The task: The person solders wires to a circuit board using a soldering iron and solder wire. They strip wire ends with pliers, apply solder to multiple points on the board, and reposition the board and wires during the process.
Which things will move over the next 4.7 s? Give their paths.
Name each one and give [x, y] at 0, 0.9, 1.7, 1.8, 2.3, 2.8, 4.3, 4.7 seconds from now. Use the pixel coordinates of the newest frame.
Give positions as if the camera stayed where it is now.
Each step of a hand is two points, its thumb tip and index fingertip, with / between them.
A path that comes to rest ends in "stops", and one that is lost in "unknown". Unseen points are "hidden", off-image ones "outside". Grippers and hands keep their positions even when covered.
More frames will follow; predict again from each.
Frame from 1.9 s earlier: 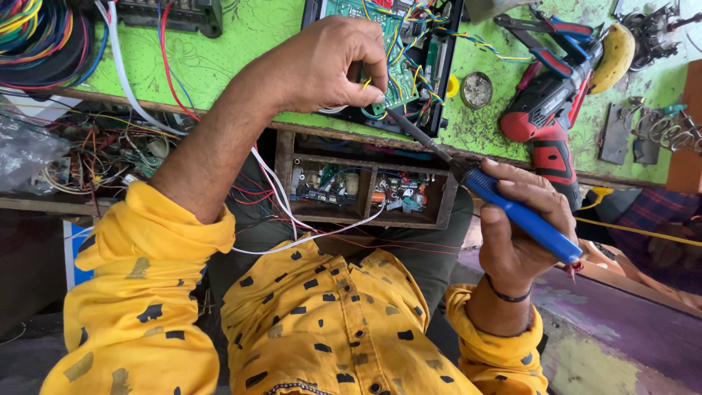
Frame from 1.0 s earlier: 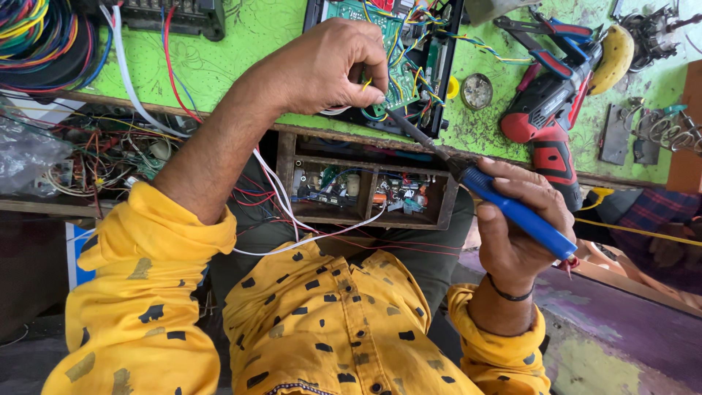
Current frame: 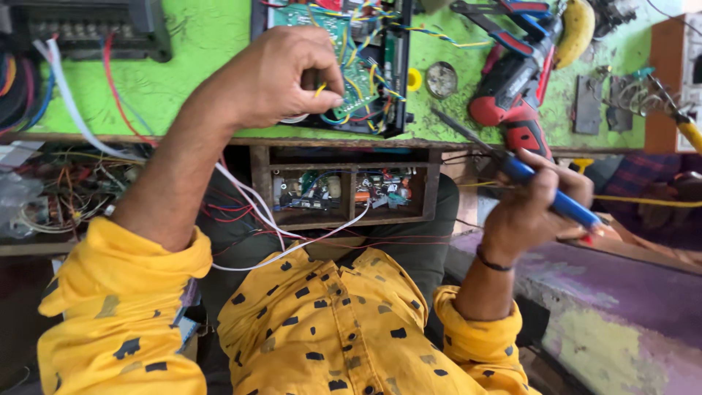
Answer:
blue soldering iron: [526, 178] [497, 146] [500, 144] [500, 144] [520, 203] [467, 182] [494, 191] [480, 190]
left hand: [335, 104]/[329, 92] [328, 105]/[323, 93] [329, 106]/[326, 93] [329, 106]/[326, 94] [337, 105]/[334, 95] [344, 104]/[338, 92] [341, 104]/[334, 92] [338, 110]/[343, 98]
right hand: [554, 170]/[549, 171] [521, 146]/[515, 141] [522, 143]/[516, 141] [522, 143]/[515, 139] [538, 219]/[556, 196] [464, 184]/[484, 169] [499, 203]/[526, 185] [482, 198]/[507, 182]

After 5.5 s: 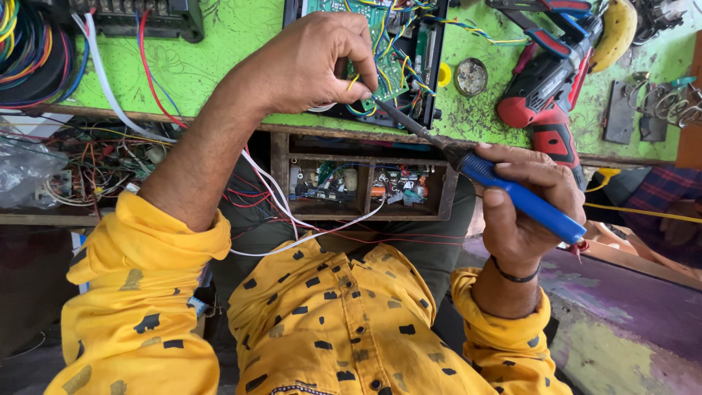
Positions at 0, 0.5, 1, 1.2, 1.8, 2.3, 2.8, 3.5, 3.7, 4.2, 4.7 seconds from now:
blue soldering iron: [489, 178] [489, 175] [506, 183] [511, 185] [516, 187] [501, 173] [497, 170] [498, 170] [497, 169] [503, 151] [520, 163]
short yellow wire: [353, 82] [353, 82] [353, 81] [356, 76] [381, 77] stops
right hand: [491, 181]/[506, 169] [493, 178]/[507, 167] [512, 190]/[533, 176] [519, 196]/[543, 178] [518, 194]/[538, 179] [505, 181]/[523, 165] [505, 183]/[520, 164] [506, 181]/[523, 164] [499, 178]/[518, 163] [491, 152]/[512, 138] [513, 164]/[531, 147]

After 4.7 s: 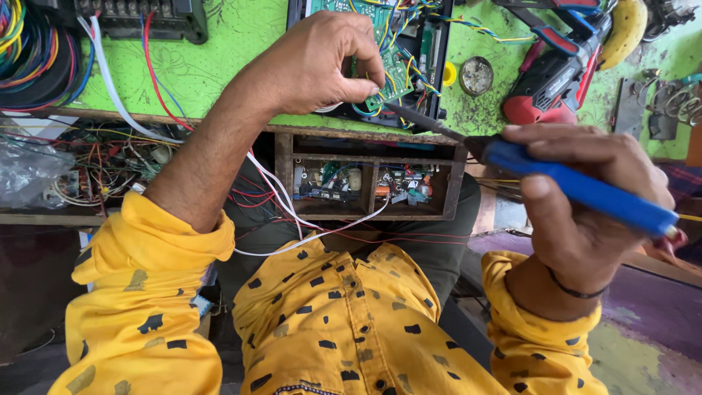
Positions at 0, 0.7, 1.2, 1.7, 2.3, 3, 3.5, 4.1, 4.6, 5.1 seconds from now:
blue soldering iron: [526, 165] [530, 181] outside outside outside stops
twisted yellow and blue wire: [482, 30] [482, 30] [482, 30] [482, 30] [482, 30] outside [494, 26] [498, 64] [476, 90] [470, 97]
blue-handled wire cutters: [576, 18] [576, 18] [576, 18] [576, 18] [576, 18] [576, 18] [554, 0] [596, 78] [471, 123] [460, 126]
left hand: [371, 92]/[371, 85] [369, 91]/[369, 84] [349, 38]/[348, 32] [201, 111]/[207, 106] [341, 90]/[340, 76] outside [503, 39]/[512, 25] [493, 72]/[492, 64] [475, 96]/[472, 86] [465, 103]/[464, 90]
right hand: [520, 165]/[538, 148] [525, 182]/[547, 163] outside outside [491, 166]/[526, 140] [552, 77]/[577, 61] [517, 25]/outside [576, 74]/[575, 57] [453, 138]/[476, 105] [448, 137]/[459, 116]

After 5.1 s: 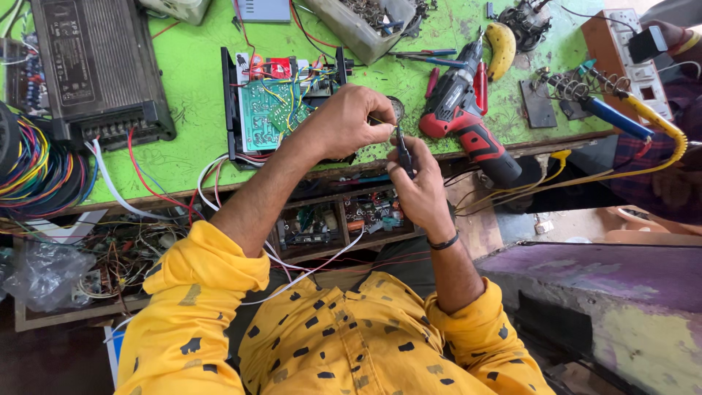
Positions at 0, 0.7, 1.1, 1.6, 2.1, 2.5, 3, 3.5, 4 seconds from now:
twisted yellow and blue wire: [389, 127] [312, 43] [309, 34] [338, 44] [318, 41] [387, 58] [357, 65] [328, 17] [333, 45]
blue-handled wire cutters: [404, 154] [495, 58] [487, 29] [494, 67] [501, 110] stops
dark wire stripper pliers with red trim: [426, 57] [426, 57] [426, 57] [423, 37] [439, 297] [466, 235] [429, 131] [421, 146] [417, 146]
left hand: [390, 133]/[389, 124] outside [322, 19]/[325, 17] [345, 50]/[346, 38] [324, 7]/[329, 19] [389, 64]/[386, 57] [368, 70]/[367, 66] [335, 23]/[335, 26] [350, 58]/[348, 56]
right hand: [393, 164]/[398, 145] [474, 57]/[507, 37] [441, 42]/[469, 13] [448, 24]/[445, 29] [481, 271]/[471, 260] [454, 252]/[446, 255] [414, 148]/[415, 143] [407, 157]/[410, 156] [406, 157]/[411, 146]

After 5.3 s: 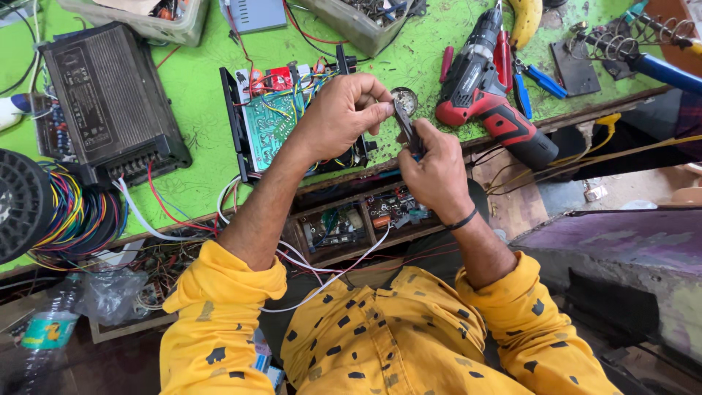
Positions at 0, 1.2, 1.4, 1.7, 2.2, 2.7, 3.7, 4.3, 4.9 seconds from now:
twisted yellow and blue wire: [384, 103] [307, 37] [298, 55] [350, 57] [378, 88] [378, 93] [321, 153] [312, 152] [335, 121]
dark wire stripper pliers with red trim: [408, 128] [433, 81] [433, 110] [438, 118] [410, 123] [407, 119] [409, 138] [390, 148] [450, 135]
left hand: [390, 110]/[387, 108] [321, 9]/[322, 18] [301, 21]/[303, 20] [349, 59]/[347, 51] [384, 89]/[380, 87] [385, 100]/[385, 100] [324, 156]/[323, 153] [316, 157]/[315, 154] [344, 131]/[342, 116]
right hand: [404, 148]/[413, 140] [420, 111]/[413, 101] [426, 128]/[422, 119] [431, 137]/[429, 130] [404, 139]/[412, 119] [397, 134]/[406, 111] [348, 196]/[363, 175] [337, 202]/[351, 187] [392, 181]/[399, 148]

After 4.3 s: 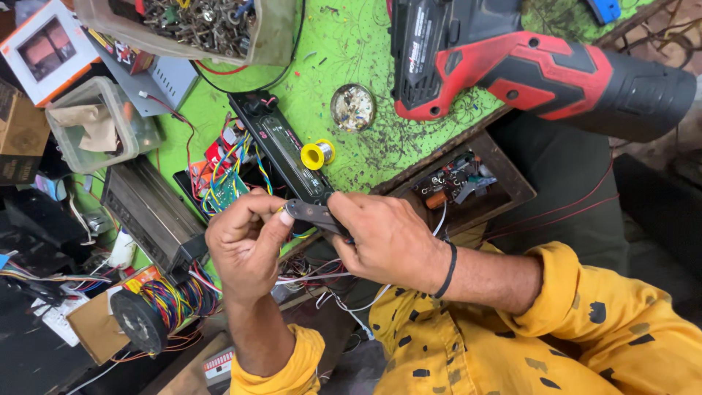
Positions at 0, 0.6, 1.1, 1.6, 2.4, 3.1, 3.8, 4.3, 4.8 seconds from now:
twisted yellow and blue wire: [281, 208] [284, 167] [299, 151] [293, 154] [264, 159] [261, 153] [232, 101] [263, 89] [274, 90]
dark wire stripper pliers with red trim: [322, 218] [355, 215] [319, 209] [322, 214] [315, 201] [326, 202] [300, 50] stops
small round flux tin: [352, 106] [352, 106] [352, 106] [352, 106] [352, 106] [352, 106] [367, 63] [330, 24] [282, 123]
left hand: [290, 210]/[286, 209] [297, 174]/[291, 152] [295, 159]/[302, 151] [297, 160]/[303, 155] [280, 153]/[286, 153] [277, 156]/[277, 141] [243, 106]/[239, 89] [266, 94]/[271, 80] [276, 92]/[281, 92]
right hand: [337, 240]/[344, 219] [389, 196]/[375, 160] [358, 185]/[342, 151] [359, 190]/[357, 165] [344, 187]/[344, 165] [362, 177]/[347, 140] [379, 78]/outside [343, 58]/outside [315, 136]/[272, 68]

